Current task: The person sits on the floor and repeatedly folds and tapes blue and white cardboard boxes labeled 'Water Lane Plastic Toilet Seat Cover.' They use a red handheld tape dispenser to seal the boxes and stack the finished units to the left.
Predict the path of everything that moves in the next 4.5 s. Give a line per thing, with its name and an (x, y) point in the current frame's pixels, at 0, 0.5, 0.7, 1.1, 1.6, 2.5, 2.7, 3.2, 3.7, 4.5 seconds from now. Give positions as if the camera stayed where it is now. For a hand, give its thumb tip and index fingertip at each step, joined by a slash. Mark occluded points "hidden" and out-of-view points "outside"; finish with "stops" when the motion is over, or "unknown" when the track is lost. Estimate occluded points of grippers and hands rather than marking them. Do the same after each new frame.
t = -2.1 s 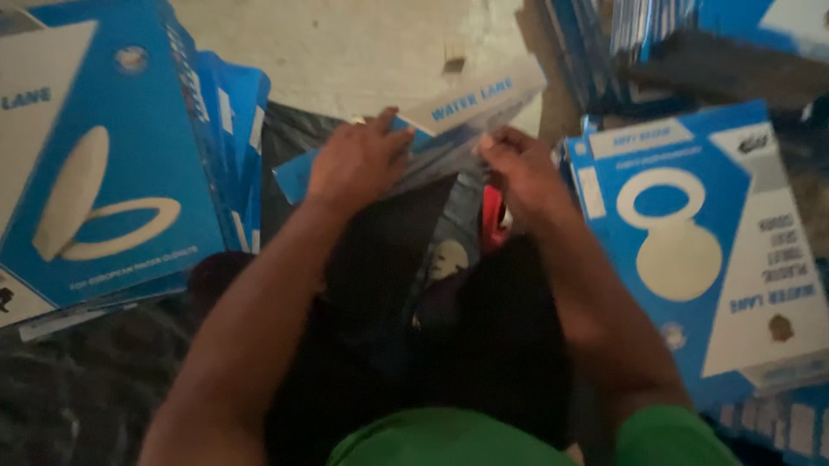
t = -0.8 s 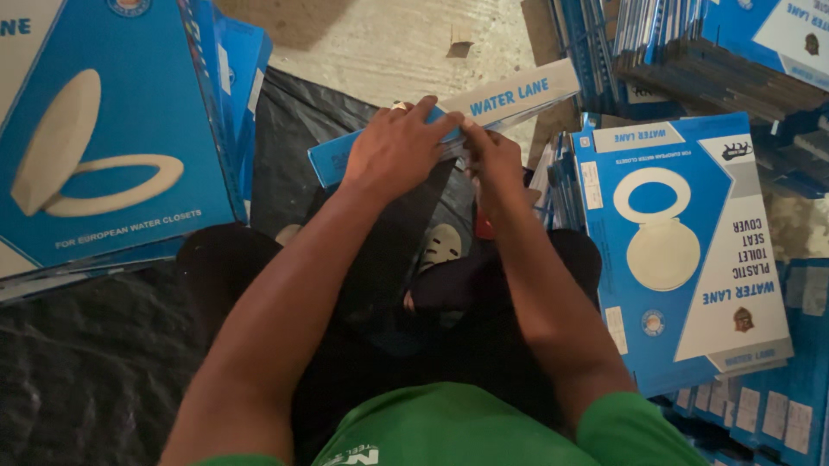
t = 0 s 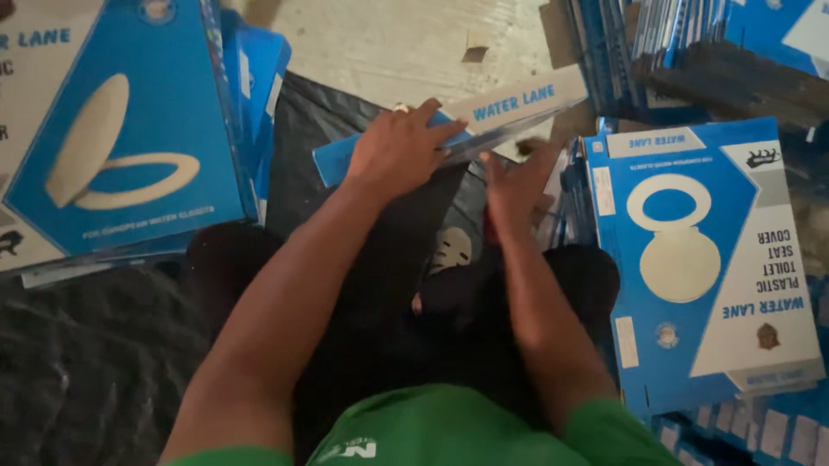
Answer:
blue and white Water Lane cardboard box: (451, 132) (460, 157) (457, 161) (462, 157) (253, 93) outside outside outside outside (299, 194)
left hand: (446, 159)/(463, 127) (452, 160)/(457, 136) (446, 162)/(451, 140) (455, 159)/(446, 128) (283, 142)/(287, 106) (31, 189)/(13, 191) outside (120, 258)/(65, 210) (261, 206)/(260, 180) (256, 210)/(242, 185)
right hand: (479, 161)/(512, 146) (480, 152)/(477, 134) (477, 162)/(473, 133) (492, 206)/(525, 166) (465, 232)/(468, 210) (453, 241)/(458, 223) (456, 244)/(460, 226) (453, 240)/(460, 227) (453, 239)/(459, 224) (608, 272)/(642, 271)

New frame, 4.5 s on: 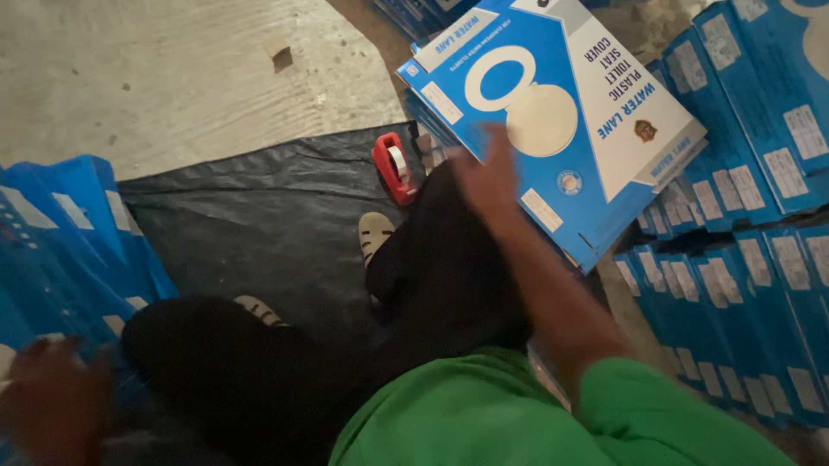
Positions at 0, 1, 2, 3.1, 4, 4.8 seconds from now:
blue and white Water Lane cardboard box: (557, 116) (559, 122) (238, 123) (216, 202) (207, 45) (225, 175)
left hand: (104, 352)/(68, 343) (268, 297)/(244, 286) (105, 232)/outside (15, 267)/(26, 259) (98, 241)/(112, 247) (92, 247)/(47, 234)
right hand: (459, 160)/(483, 138) (606, 227)/(617, 224) (429, 88)/(434, 63) (316, 106)/(354, 61) (334, 134)/(350, 90) (351, 81)/(361, 53)

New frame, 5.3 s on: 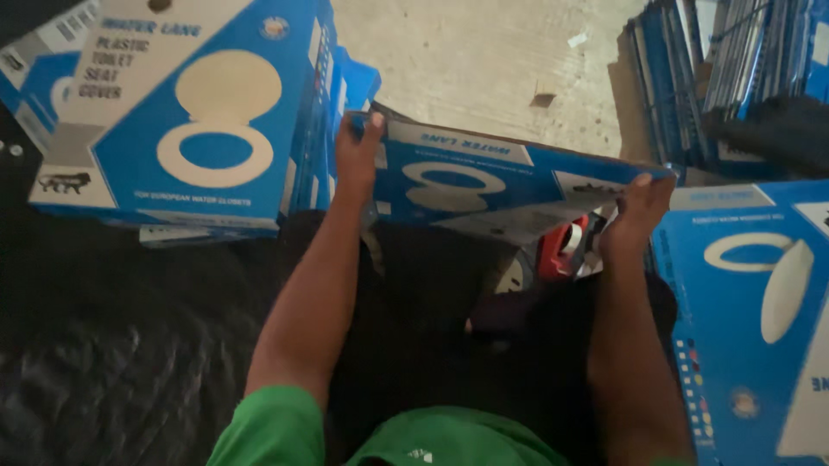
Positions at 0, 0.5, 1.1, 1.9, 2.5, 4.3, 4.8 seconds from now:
blue and white Water Lane cardboard box: (499, 179) (487, 176) (474, 173) (479, 172) (494, 182) (484, 177) (488, 163)
left hand: (380, 113)/(371, 108) (394, 114)/(373, 116) (393, 114)/(365, 109) (395, 128)/(369, 96) (414, 153)/(381, 111) (379, 135)/(362, 120) (387, 122)/(380, 111)
right hand: (640, 176)/(651, 160) (508, 183)/(545, 139) (498, 196)/(532, 158) (496, 174)/(512, 166) (480, 174)/(491, 161) (601, 192)/(630, 156) (615, 191)/(627, 169)

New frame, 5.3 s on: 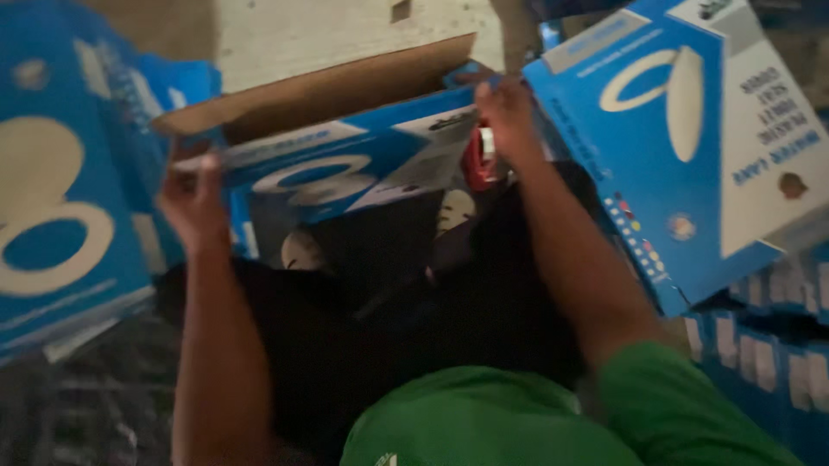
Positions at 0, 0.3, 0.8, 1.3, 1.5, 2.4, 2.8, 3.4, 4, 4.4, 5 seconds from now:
blue and white Water Lane cardboard box: (343, 149) (349, 150) (355, 160) (390, 234) (395, 231) (349, 151) (344, 148) (343, 146) (349, 145) (341, 143) (335, 144)
left hand: (207, 157)/(182, 135) (221, 152)/(191, 136) (229, 205)/(214, 191) (302, 387)/(279, 371) (301, 385)/(281, 374) (231, 175)/(199, 159) (214, 159)/(210, 158) (216, 155)/(208, 150) (218, 148)/(182, 155) (228, 153)/(177, 146) (309, 162)/(279, 119)
right hand: (476, 85)/(477, 94) (480, 89)/(470, 84) (507, 120)/(506, 97) (643, 271)/(644, 236) (650, 259)/(641, 231) (496, 72)/(485, 89) (490, 72)/(473, 70) (477, 69)/(468, 60) (454, 70)/(487, 45) (415, 84)/(461, 41) (407, 88)/(451, 41)

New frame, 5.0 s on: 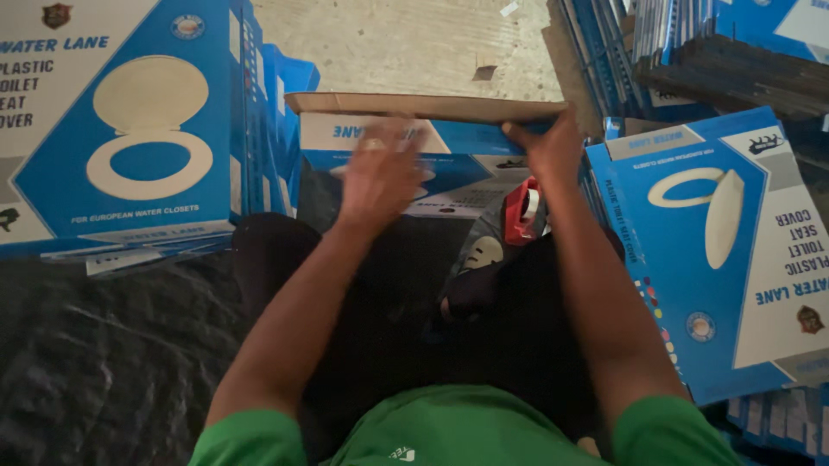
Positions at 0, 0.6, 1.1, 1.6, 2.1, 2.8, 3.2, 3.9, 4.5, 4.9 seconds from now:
blue and white Water Lane cardboard box: (434, 153) (435, 156) (428, 153) (438, 151) (430, 155) (420, 168) (427, 173) (428, 177) (440, 182) (441, 177)
left hand: (415, 158)/(408, 116) (422, 158)/(413, 127) (361, 121)/(288, 82) (335, 121)/(306, 92) (326, 124)/(311, 98) (326, 128)/(316, 98) (327, 126)/(323, 92) (374, 173)/(378, 109) (379, 191)/(394, 144) (410, 183)/(422, 130)
right hand: (505, 129)/(552, 104) (496, 157)/(507, 104) (506, 147)/(516, 96) (540, 121)/(555, 88) (535, 131)/(549, 118) (462, 166)/(479, 119) (436, 187)/(436, 134) (439, 181)/(431, 136) (487, 192)/(498, 146) (495, 183)/(505, 134)

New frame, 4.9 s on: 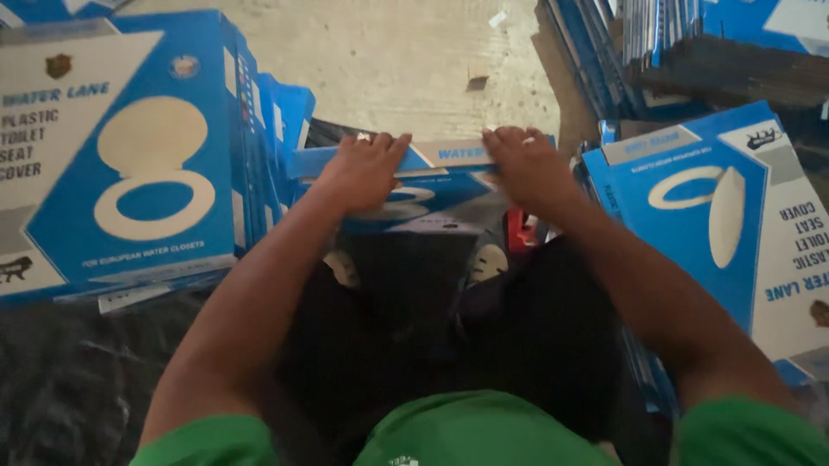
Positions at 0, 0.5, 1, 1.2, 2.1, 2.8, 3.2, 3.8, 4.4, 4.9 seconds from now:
blue and white Water Lane cardboard box: (427, 179) (425, 174) (429, 163) (428, 164) (417, 164) (414, 168) (416, 168) (401, 163) (401, 178) (422, 161)
left hand: (397, 187)/(405, 133) (436, 195)/(435, 135) (458, 187)/(466, 131) (458, 185)/(465, 129) (465, 178)/(470, 128) (463, 170)/(466, 132) (473, 171)/(479, 124) (480, 158)/(485, 120) (477, 162)/(482, 126) (477, 166)/(488, 124)
right hand: (483, 179)/(488, 129) (563, 140)/(552, 100) (607, 107)/(544, 95) (592, 109)/(539, 86) (510, 165)/(505, 121) (514, 162)/(502, 125) (503, 166)/(497, 125) (503, 157)/(498, 120) (557, 180)/(560, 176) (519, 240)/(522, 239)

